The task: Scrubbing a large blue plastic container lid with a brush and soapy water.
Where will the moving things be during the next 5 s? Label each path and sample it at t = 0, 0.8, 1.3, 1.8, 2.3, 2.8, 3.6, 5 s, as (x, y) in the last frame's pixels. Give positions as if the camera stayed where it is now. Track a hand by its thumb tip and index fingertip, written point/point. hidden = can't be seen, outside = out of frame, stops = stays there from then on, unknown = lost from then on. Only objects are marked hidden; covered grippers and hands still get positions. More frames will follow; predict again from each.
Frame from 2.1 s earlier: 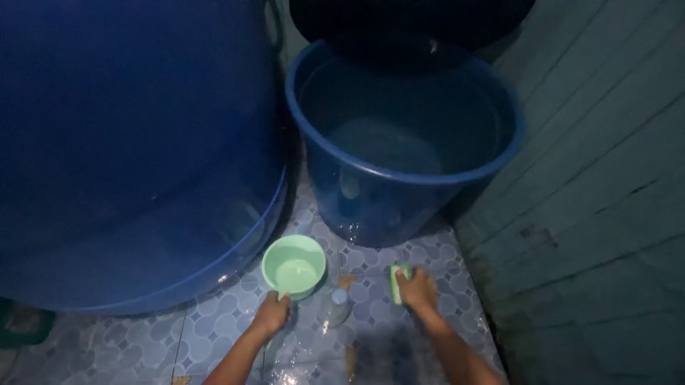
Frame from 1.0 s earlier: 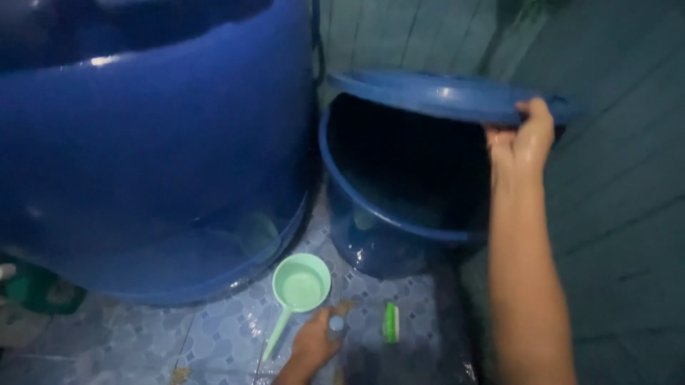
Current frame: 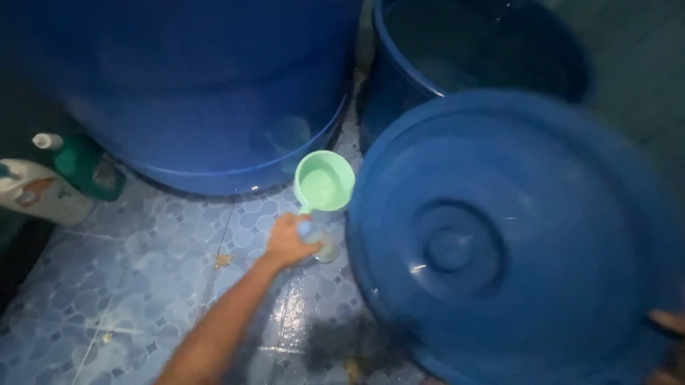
large round blue plastic lid: (426, 180) (315, 279) stops
mint green water dipper: (323, 182) (175, 244) (199, 202) (389, 156) (488, 99) (451, 73) (257, 227) (179, 240)
green scrub brush: (401, 245) (401, 245) (412, 248) (390, 254) (404, 283) (411, 220) (316, 254) (280, 263)
small bottle with light blue cap: (319, 242) (176, 310) (171, 316) stops
left hand: (319, 245)/(308, 217) (175, 310)/(160, 281) (175, 261)/(166, 240) (332, 236)/(349, 203) (461, 111)/(452, 105) (403, 103)/(385, 107) (251, 244)/(232, 250) outside

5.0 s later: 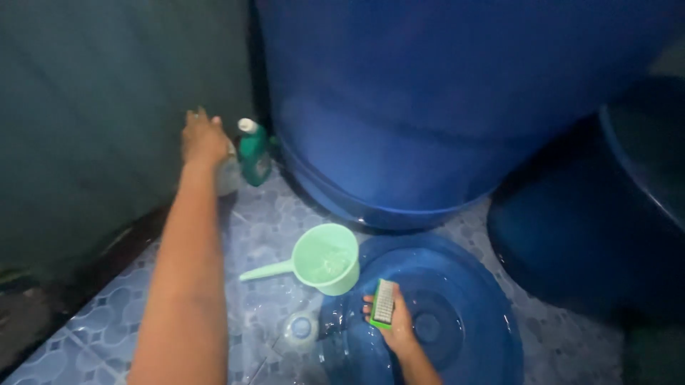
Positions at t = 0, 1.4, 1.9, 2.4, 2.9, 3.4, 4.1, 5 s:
large round blue plastic lid: (426, 326) (426, 326) (426, 326) (401, 330) (397, 329) (396, 320) (396, 320) (403, 325)
green scrub brush: (382, 304) (300, 241) (453, 324) (436, 363) (456, 267) (395, 244) (418, 244) (345, 275)
white soap bottle with blue pump: (223, 171) (275, 239) (229, 204) stops
left hand: (217, 121)/(193, 108) (282, 193)/(276, 195) (400, 298)/(395, 284) (397, 352)/(392, 308) (378, 338)/(368, 301) (356, 323)/(338, 285) (356, 335)/(333, 287) (325, 258)/(316, 247)
right hand: (397, 286)/(377, 285) (317, 219)/(291, 226) (444, 326)/(456, 312) (436, 358)/(436, 346) (435, 267)/(442, 261) (400, 241)/(409, 234) (402, 249)/(417, 239) (355, 262)/(364, 244)

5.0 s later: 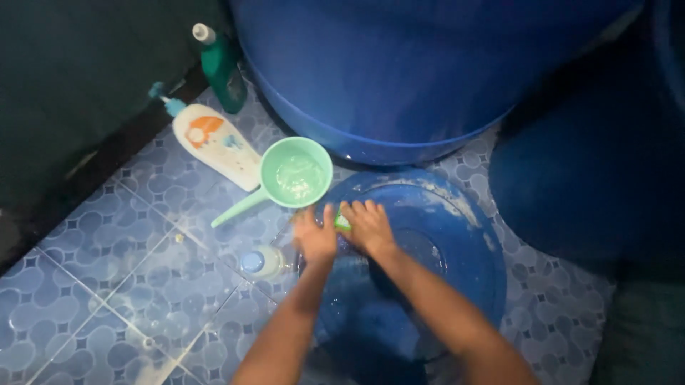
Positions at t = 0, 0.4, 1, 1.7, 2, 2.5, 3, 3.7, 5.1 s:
green scrub brush: (344, 221) (341, 223) (394, 196) (414, 182) (452, 199) (475, 216) (382, 216) (433, 336) (425, 312)
left hand: (320, 204)/(312, 192) (334, 258)/(320, 230) (346, 287)/(326, 244) (333, 321)/(333, 246) (336, 318)/(333, 247) (336, 320)/(330, 248) (336, 323)/(331, 247) (397, 311)/(391, 267) (387, 303)/(386, 281)
right hand: (355, 208)/(365, 189) (338, 230)/(354, 207) (378, 200)/(398, 198) (396, 187)/(418, 184) (441, 195)/(463, 191) (462, 218)/(482, 212) (360, 224)/(384, 214) (440, 334)/(453, 328) (420, 313)/(444, 297)

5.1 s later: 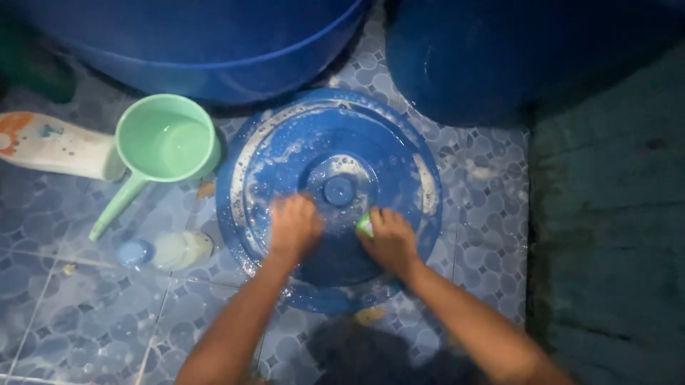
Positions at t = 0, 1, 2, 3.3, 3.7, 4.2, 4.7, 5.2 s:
large round blue plastic lid: (332, 199) (341, 202) (345, 204) (349, 186) (347, 193) stops
green scrub brush: (366, 226) (366, 204) (381, 204) (370, 168) (376, 188) (383, 213) (384, 211) (353, 190)
left hand: (328, 234)/(322, 214) (347, 240)/(326, 185) (332, 226)/(327, 210) (326, 197)/(315, 166) (330, 202)/(335, 167) (316, 204)/(321, 162) (324, 224)/(319, 163) (323, 229)/(317, 162)
right hand: (362, 228)/(377, 205) (367, 206)/(364, 191) (369, 213)/(382, 204) (362, 171)/(369, 166) (358, 220)/(365, 217) (329, 190)/(330, 178) (364, 216)/(389, 196) (344, 183)/(367, 165)

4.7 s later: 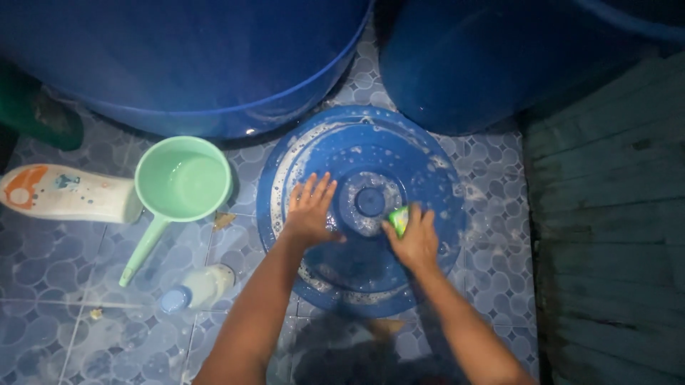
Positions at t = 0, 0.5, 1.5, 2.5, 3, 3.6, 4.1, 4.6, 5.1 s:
large round blue plastic lid: (363, 209) (364, 206) (362, 205) (361, 202) (367, 202) (367, 194) stops
green scrub brush: (399, 220) (367, 202) (365, 202) (452, 176) (402, 124) (289, 176) (285, 174) (283, 160) (310, 131)
left hand: (343, 239)/(333, 180) (342, 244)/(331, 179) (343, 242)/(327, 179) (365, 241)/(365, 216) (366, 241)/(354, 216) (348, 218)/(315, 192) (315, 213)/(282, 188) (305, 212)/(276, 195) (284, 216)/(271, 189)
right hand: (381, 227)/(402, 205) (358, 197)/(379, 177) (358, 197)/(373, 179) (443, 179)/(464, 174) (384, 130)/(405, 120) (299, 165)/(308, 145) (281, 178)/(288, 149) (281, 170)/(288, 140) (293, 144)/(308, 125)

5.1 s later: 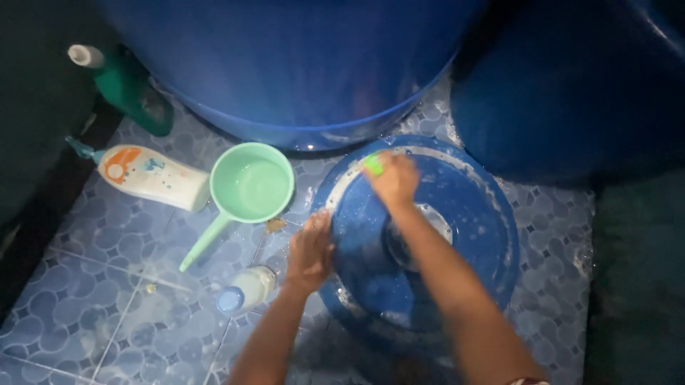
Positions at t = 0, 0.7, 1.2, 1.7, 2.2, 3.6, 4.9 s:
green scrub brush: (374, 166) (350, 250) (347, 193) (335, 222) (363, 181) (363, 311) (400, 147)
left hand: (331, 243)/(325, 214) (323, 243)/(314, 214) (325, 246)/(311, 217) (321, 246)/(311, 214) (321, 247)/(311, 215) (331, 245)/(317, 213) (325, 231)/(310, 208)
right hand: (355, 175)/(372, 160) (352, 268)/(352, 237) (341, 228)/(336, 202) (346, 227)/(334, 206) (352, 207)/(346, 186) (354, 312)/(369, 299) (388, 163)/(399, 147)

